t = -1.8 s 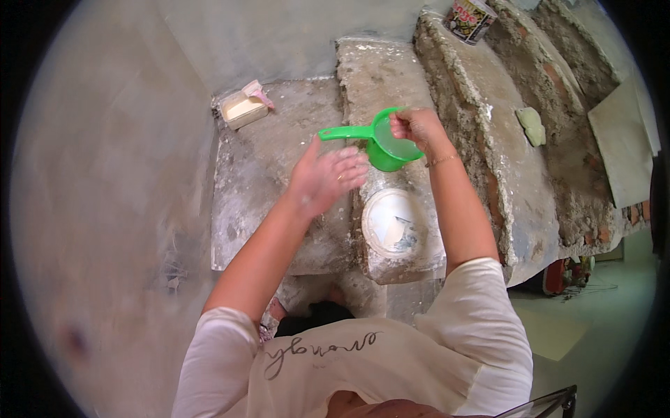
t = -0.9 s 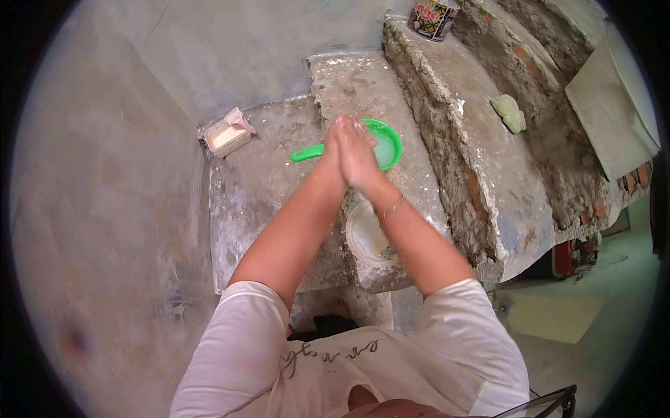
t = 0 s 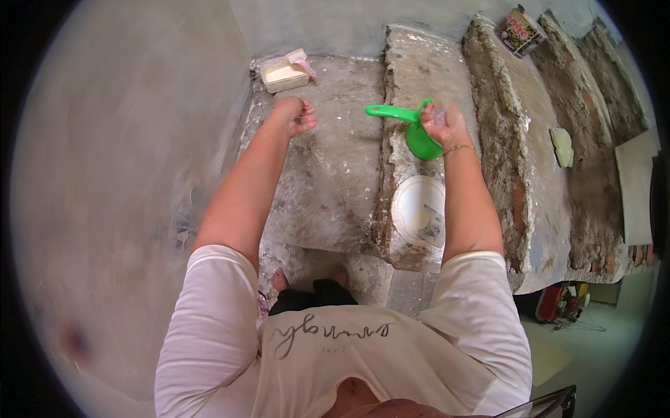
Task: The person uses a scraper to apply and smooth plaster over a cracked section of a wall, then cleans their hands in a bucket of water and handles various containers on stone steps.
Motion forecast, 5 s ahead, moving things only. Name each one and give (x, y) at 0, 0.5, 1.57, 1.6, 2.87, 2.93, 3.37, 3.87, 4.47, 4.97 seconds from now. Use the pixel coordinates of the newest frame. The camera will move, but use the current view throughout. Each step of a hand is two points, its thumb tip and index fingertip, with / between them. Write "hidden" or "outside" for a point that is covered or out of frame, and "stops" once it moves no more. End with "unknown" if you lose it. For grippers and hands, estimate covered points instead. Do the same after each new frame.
left hand: (304, 105)/(308, 104) (265, 83)/(276, 87) (254, 136)/(258, 138) (260, 136)/(264, 137) (246, 123)/(262, 122) (240, 131)/(254, 132) (236, 134)/(240, 141) (226, 155)/(214, 150) (240, 170)/(246, 177) (206, 155)/(212, 147)
right hand: (433, 101)/(427, 100) (244, 89)/(246, 97) (250, 145)/(252, 145) (260, 138)/(259, 138) (231, 139)/(240, 129) (226, 142)/(234, 132) (226, 136)/(234, 144) (264, 154)/(271, 146) (233, 172)/(242, 183) (259, 134)/(253, 140)

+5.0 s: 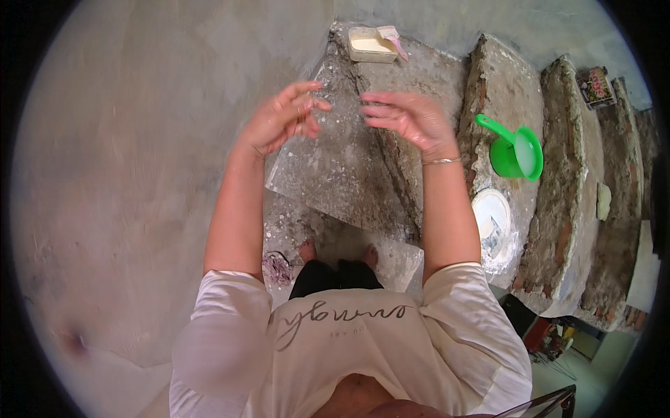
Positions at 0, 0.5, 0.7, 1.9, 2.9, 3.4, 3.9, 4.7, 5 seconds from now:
left hand: (312, 107)/(313, 99) (289, 213)/(282, 205) (287, 192)/(287, 192) (249, 230)/(246, 222) unknown
right hand: (387, 106)/(373, 109) (380, 185)/(385, 186) (373, 173)/(376, 178) (427, 312)/(430, 316) (440, 316)/(442, 320) (452, 315)/(450, 311) (451, 317)/(452, 315) (437, 337)/(436, 330) (433, 337)/(434, 333)

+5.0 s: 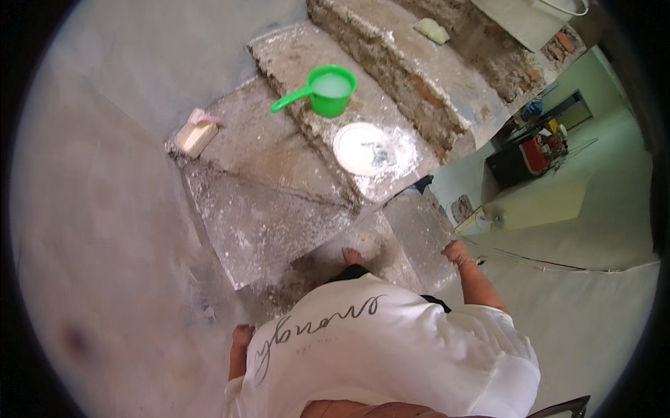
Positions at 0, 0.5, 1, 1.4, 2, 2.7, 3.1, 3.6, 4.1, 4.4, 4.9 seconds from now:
pale green sponge: (431, 30) (431, 30) (431, 30) (431, 30) (431, 30) (431, 30) (431, 30) (430, 30) (428, 30) (445, 32) (483, 63)
left hand: (253, 326)/(249, 326) (251, 334)/(247, 329) (248, 325)/(244, 324) (259, 321)/(254, 316) (286, 303)/(280, 300) (276, 294)/(272, 291) (264, 303)/(262, 305) (289, 290)/(283, 290) (291, 318)/(285, 318) (293, 301)/(286, 299) (273, 294)/(268, 292)
right hand: (448, 254)/(446, 251) (443, 240)/(447, 237) (438, 237)/(441, 235) (474, 182)/(465, 189) (489, 138)/(487, 146) (488, 138)/(484, 150) (491, 113)/(496, 118) (433, 41)/(436, 34) (435, 35)/(438, 33) (462, 36)/(460, 39) (499, 77)/(493, 71)

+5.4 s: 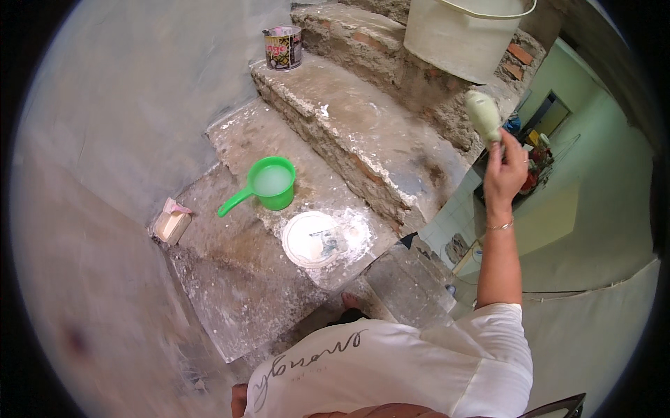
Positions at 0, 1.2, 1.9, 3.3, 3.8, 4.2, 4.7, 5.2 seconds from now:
pale green sponge: (485, 117) (510, 67) (498, 77) stops
printed Tango tin can: (283, 48) (283, 48) (283, 48) (283, 48) (280, 49) (279, 49) (289, 49) (356, 74)
left hand: (248, 381)/(248, 382) (270, 370)/(265, 368) (271, 364)/(268, 366) (305, 397)/(304, 400) (333, 415)/(335, 416) outside (332, 414)/(333, 415) (281, 377)/(282, 379)
right hand: (500, 144)/(504, 131) (514, 70)/(518, 68) (513, 78)/(524, 77) (308, 55)/(309, 38) (291, 51)/(287, 32) (287, 48)/(287, 31) (295, 43)/(295, 37) (387, 74)/(386, 61)

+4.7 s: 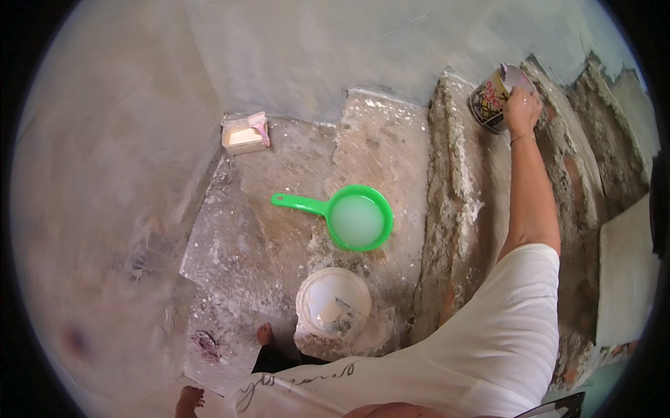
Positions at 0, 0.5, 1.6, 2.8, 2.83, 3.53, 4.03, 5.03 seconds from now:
printed Tango tin can: (500, 99) (557, 243) (516, 341) stops
round white lid with metal scraper: (333, 302) (333, 302) (333, 302) (333, 302) (333, 302) (333, 313) (327, 327) (328, 328)
left hand: (203, 392)/(203, 393) (201, 336)/(201, 336) (194, 314)/(194, 313) (306, 288)/(311, 284) (306, 287)/(312, 283) (305, 311)/(307, 312) (294, 341)/(303, 345) (171, 331)/(170, 322)
right hand: (512, 100)/(517, 94) (575, 286)/(592, 277) (525, 368)/(541, 363) (404, 414)/(408, 411) (400, 413)/(403, 411) (367, 399)/(369, 397) (360, 399)/(363, 395) outside

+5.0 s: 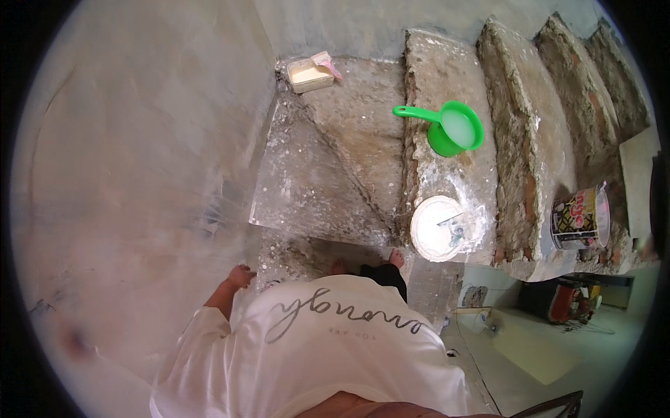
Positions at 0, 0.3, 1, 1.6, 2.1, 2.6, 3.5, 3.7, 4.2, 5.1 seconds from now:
left hand: (254, 283)/(251, 274) (251, 248)/(248, 242) (268, 277)/(261, 269) (278, 288)/(273, 279) (269, 282)/(266, 283) (259, 303)/(257, 302) (252, 275)/(248, 271) (256, 270)/(252, 265) (253, 262)/(244, 254) (272, 328)/(269, 331)
right hand: (435, 343)/(436, 343) (429, 344)/(429, 345) (458, 287)/(459, 285) (464, 260)/(464, 254) (447, 292)/(451, 285) (446, 296)/(440, 300) (437, 336)/(436, 342) (433, 335)/(434, 337) (430, 330)/(432, 332) (462, 323)/(462, 319)

